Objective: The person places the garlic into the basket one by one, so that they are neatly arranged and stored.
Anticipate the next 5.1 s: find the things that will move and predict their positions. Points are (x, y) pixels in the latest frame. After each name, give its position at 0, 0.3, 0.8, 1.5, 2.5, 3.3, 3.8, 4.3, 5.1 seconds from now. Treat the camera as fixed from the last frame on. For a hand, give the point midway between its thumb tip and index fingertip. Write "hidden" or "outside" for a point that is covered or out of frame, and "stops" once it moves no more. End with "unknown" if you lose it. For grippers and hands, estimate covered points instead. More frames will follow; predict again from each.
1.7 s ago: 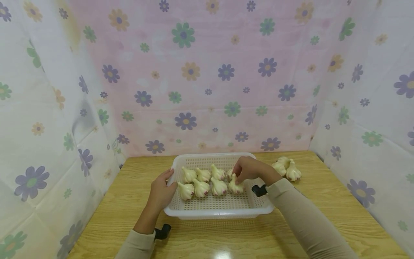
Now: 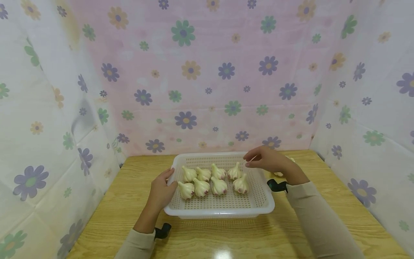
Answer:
white garlic bulb: (293, 172) (293, 172) (293, 172) (293, 172) (294, 171) (293, 166) (287, 157) (271, 151) (240, 160)
right hand: (249, 163) (260, 155) (289, 149) (303, 161) (298, 170) (298, 164) (291, 156) (277, 151) (245, 160)

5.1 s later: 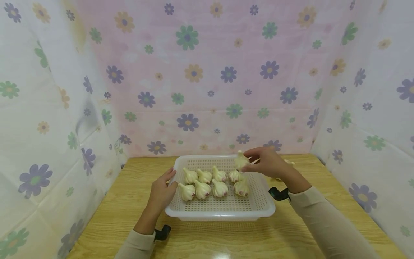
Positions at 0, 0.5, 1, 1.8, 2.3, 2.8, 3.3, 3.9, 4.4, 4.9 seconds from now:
white garlic bulb: (241, 162) (228, 173) (217, 184) (198, 198) (191, 203) (188, 206) stops
right hand: (246, 163) (232, 173) (220, 183) (202, 199) (196, 204) (195, 205) (193, 205) (199, 200) (212, 186) (228, 173)

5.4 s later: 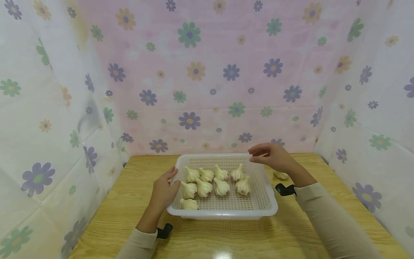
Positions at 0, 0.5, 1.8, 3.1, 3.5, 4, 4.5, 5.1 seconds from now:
white garlic bulb: (281, 174) (281, 174) (280, 172) (284, 177) (284, 180) (284, 181) (283, 177) (278, 165)
right hand: (254, 157) (274, 153) (280, 169) (286, 176) (288, 176) (289, 178) (290, 174) (283, 162)

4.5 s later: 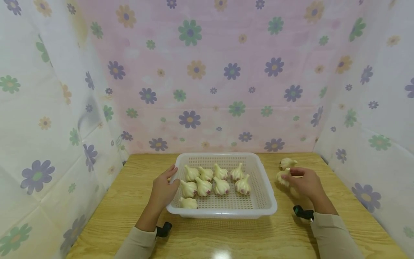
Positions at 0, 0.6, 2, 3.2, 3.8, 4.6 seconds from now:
white garlic bulb: (283, 177) (278, 165) (241, 169) (218, 189) (209, 195) (206, 201)
right hand: (290, 174) (283, 161) (243, 166) (227, 185) (217, 192) (209, 198)

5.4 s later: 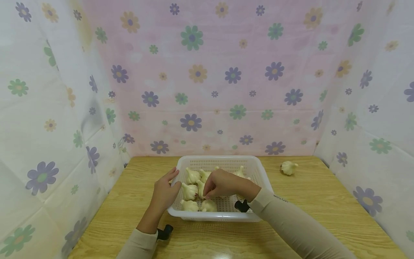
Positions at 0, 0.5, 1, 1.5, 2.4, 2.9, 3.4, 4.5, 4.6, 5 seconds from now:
right hand: (209, 199) (210, 197) (214, 190) (223, 180) (262, 161) (284, 153) (297, 153) (291, 165) stops

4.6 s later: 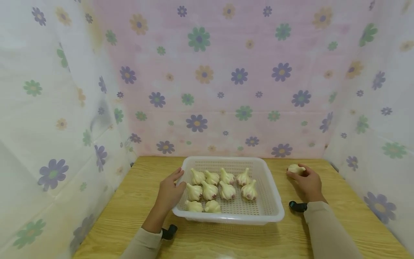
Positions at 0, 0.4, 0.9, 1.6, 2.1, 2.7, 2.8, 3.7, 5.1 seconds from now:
white garlic bulb: (294, 170) (295, 170) (296, 170) (292, 165) (293, 161) (278, 160) (275, 161) (257, 170) (231, 195)
right hand: (298, 169) (299, 169) (301, 169) (300, 165) (301, 161) (286, 159) (284, 159) (262, 167) (234, 194)

